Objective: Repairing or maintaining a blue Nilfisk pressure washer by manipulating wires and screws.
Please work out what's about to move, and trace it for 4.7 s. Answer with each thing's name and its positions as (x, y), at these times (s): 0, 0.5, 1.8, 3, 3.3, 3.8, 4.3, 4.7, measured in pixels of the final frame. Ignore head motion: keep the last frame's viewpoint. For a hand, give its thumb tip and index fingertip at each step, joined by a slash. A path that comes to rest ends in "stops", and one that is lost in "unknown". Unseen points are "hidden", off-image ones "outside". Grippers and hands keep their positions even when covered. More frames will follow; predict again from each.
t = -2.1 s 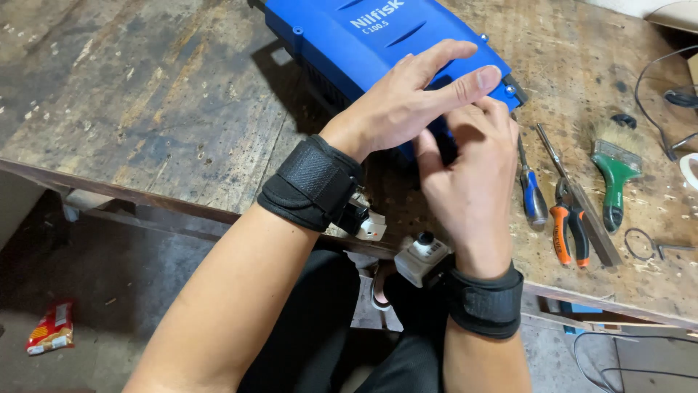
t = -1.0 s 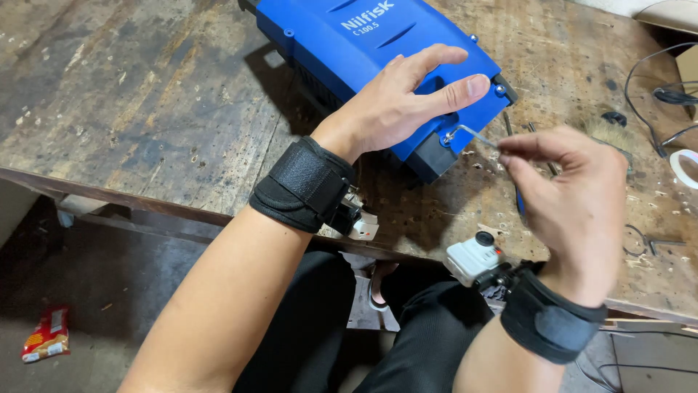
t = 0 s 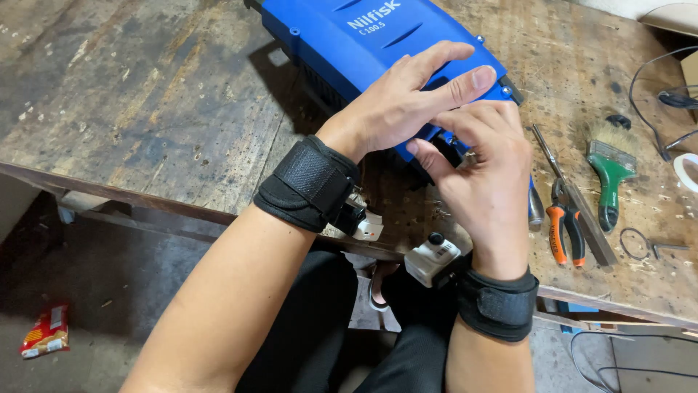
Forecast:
silver L-shaped hex key: (459, 135) (448, 155) (465, 139) (427, 256) (427, 256) (484, 209) (574, 136) (511, 115)
left hand: (479, 81)/(468, 52) (477, 86)/(468, 53) (451, 152)/(454, 139) (458, 139)/(444, 131) (466, 142)/(452, 121) (471, 135)/(460, 126) (497, 78)/(469, 79) (342, 161)/(318, 153)
right hand: (411, 151)/(433, 119) (435, 177)/(456, 140) (470, 145)/(470, 136) (500, 161)/(505, 156) (452, 243)/(461, 223) (433, 280)/(434, 274) (576, 154)/(585, 148) (506, 126)/(509, 127)

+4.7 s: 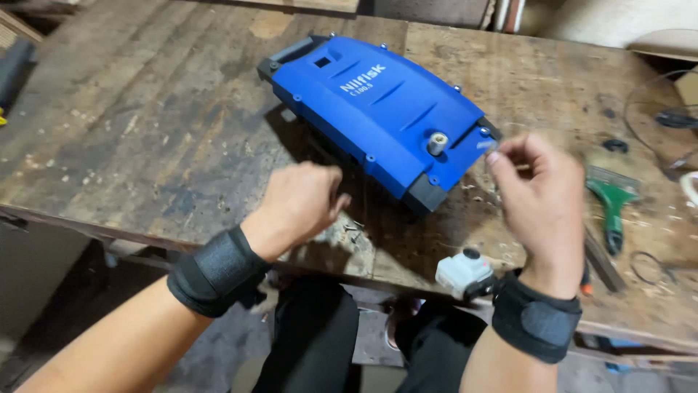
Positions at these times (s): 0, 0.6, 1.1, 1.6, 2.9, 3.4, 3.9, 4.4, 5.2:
blue Nilfisk pressure washer: (382, 109) (382, 109) (382, 109) (382, 109) (382, 109) (382, 109) (387, 110) (389, 122) (394, 96)
silver L-shaped hex key: (491, 150) (499, 146) (496, 149) (494, 149) (491, 149) (488, 148) (509, 152) (471, 176) (425, 152)
bunch of small metal screws: (353, 229) (353, 229) (357, 229) hidden hidden (238, 188) stops
left hand: (350, 196)/(329, 191) (337, 241)/(325, 230) (346, 245)/(366, 213) (347, 232)/(363, 232) (231, 182)/(235, 177) (220, 174)/(227, 165) (383, 215)/(360, 129) (342, 212)/(363, 128) (320, 140)/(348, 90)
right hand: (493, 157)/(496, 158) (499, 142)/(505, 143) (493, 149)/(499, 149) (490, 150)/(497, 147) (487, 151)/(495, 151) (487, 149)/(494, 148) (507, 148)/(512, 150) (477, 177)/(475, 183) (431, 160)/(431, 163)

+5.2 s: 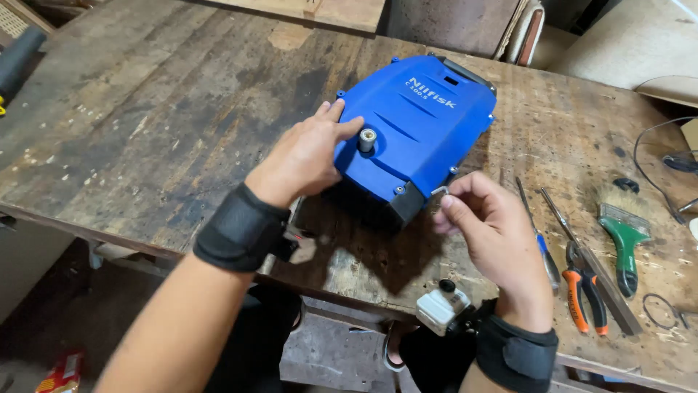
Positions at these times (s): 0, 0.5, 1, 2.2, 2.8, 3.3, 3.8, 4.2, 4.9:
blue Nilfisk pressure washer: (408, 129) (395, 129) stops
silver L-shaped hex key: (444, 193) (427, 192) (420, 191) (417, 195) (413, 195) (419, 198) (427, 200) (426, 192) (417, 179)
left hand: (330, 166)/(363, 120) (365, 225)/(384, 167) (374, 234)/(389, 174) (384, 231)/(407, 183) (399, 210)/(403, 187) (399, 199)/(398, 191) (398, 200)/(399, 190) (396, 201)/(398, 192) (390, 199)/(400, 192)
right hand: (446, 200)/(445, 202) (431, 198)/(438, 196) (422, 195)/(428, 192) (414, 203)/(418, 192) (414, 204)/(415, 192) (438, 213)/(440, 196) (451, 212)/(455, 188) (447, 191)/(452, 176) (436, 188)/(430, 164)

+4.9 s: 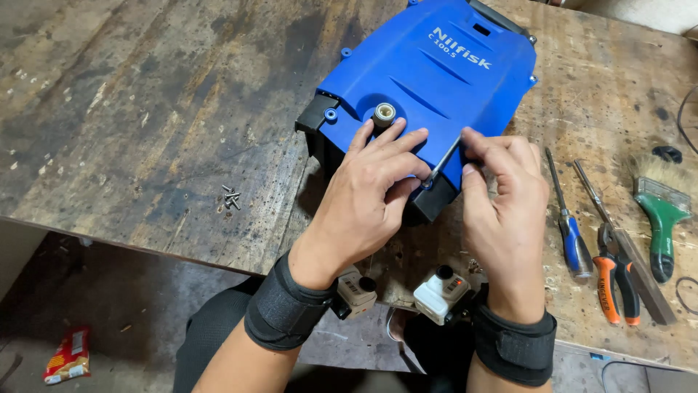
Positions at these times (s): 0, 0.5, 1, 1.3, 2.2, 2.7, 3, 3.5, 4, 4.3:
silver L-shaped hex key: (446, 156) (445, 151) (418, 141) (402, 156) (413, 192) (442, 205) (447, 196) (447, 169) (445, 172) (448, 164)
left hand: (411, 183)/(424, 174) (409, 184)/(421, 172) (391, 163)/(406, 140) (371, 165)/(388, 145) (400, 214)/(417, 188) (445, 229)/(422, 177) (457, 233)/(432, 165) (429, 206)/(429, 164) (430, 207)/(429, 160) (427, 206)/(437, 159)
right hand: (471, 168)/(465, 136) (424, 173)/(441, 152) (429, 173)/(426, 156) (429, 185)/(416, 166) (403, 250)/(428, 178) (427, 255)/(434, 184) (449, 216)/(441, 184) (469, 183)/(462, 167) (469, 183)/(460, 166) (461, 172)/(457, 158)

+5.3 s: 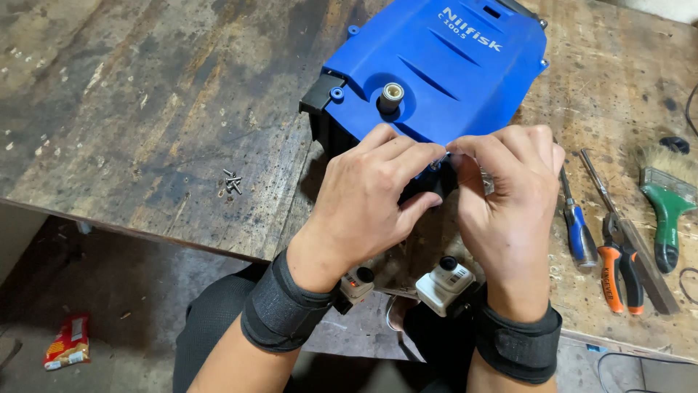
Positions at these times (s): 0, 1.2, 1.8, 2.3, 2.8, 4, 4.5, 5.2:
silver L-shaped hex key: (449, 152) (460, 150) (446, 153) (444, 148) (457, 142) (465, 141) (466, 147) (474, 148)
left hand: (434, 198)/(443, 148) (425, 180)/(428, 149) (420, 160)/(435, 156) (432, 167)/(434, 156) (448, 156)/(443, 146) (445, 164)/(449, 146) (448, 169)/(446, 158) (453, 160)/(446, 149)
right hand: (465, 162)/(455, 156) (491, 155)/(490, 135) (464, 153)/(454, 123) (462, 142)/(449, 118) (468, 139)/(463, 121) (468, 143)/(484, 116) (468, 142)/(497, 112) (448, 148)/(458, 150)

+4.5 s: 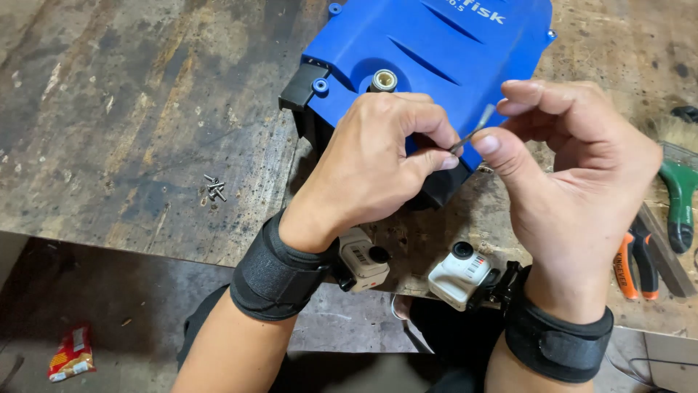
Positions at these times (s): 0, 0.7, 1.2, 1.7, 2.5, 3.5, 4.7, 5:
silver L-shaped hex key: (472, 133) (482, 134) (470, 125) (480, 128) (474, 123) (485, 128) (491, 125) (475, 115)
left hand: (451, 160)/(449, 147) (457, 150)/(448, 136) (460, 151)/(436, 145) (463, 153)/(459, 136) (461, 150)/(461, 139) (460, 144)/(442, 140) (466, 147)/(451, 134) (459, 146)/(441, 143)
right hand: (475, 128)/(510, 89) (451, 136)/(463, 138) (449, 146)/(510, 72) (463, 125)/(481, 128) (463, 129)/(475, 119) (452, 128)/(471, 118) (457, 131)/(474, 123) (455, 131)/(471, 126)

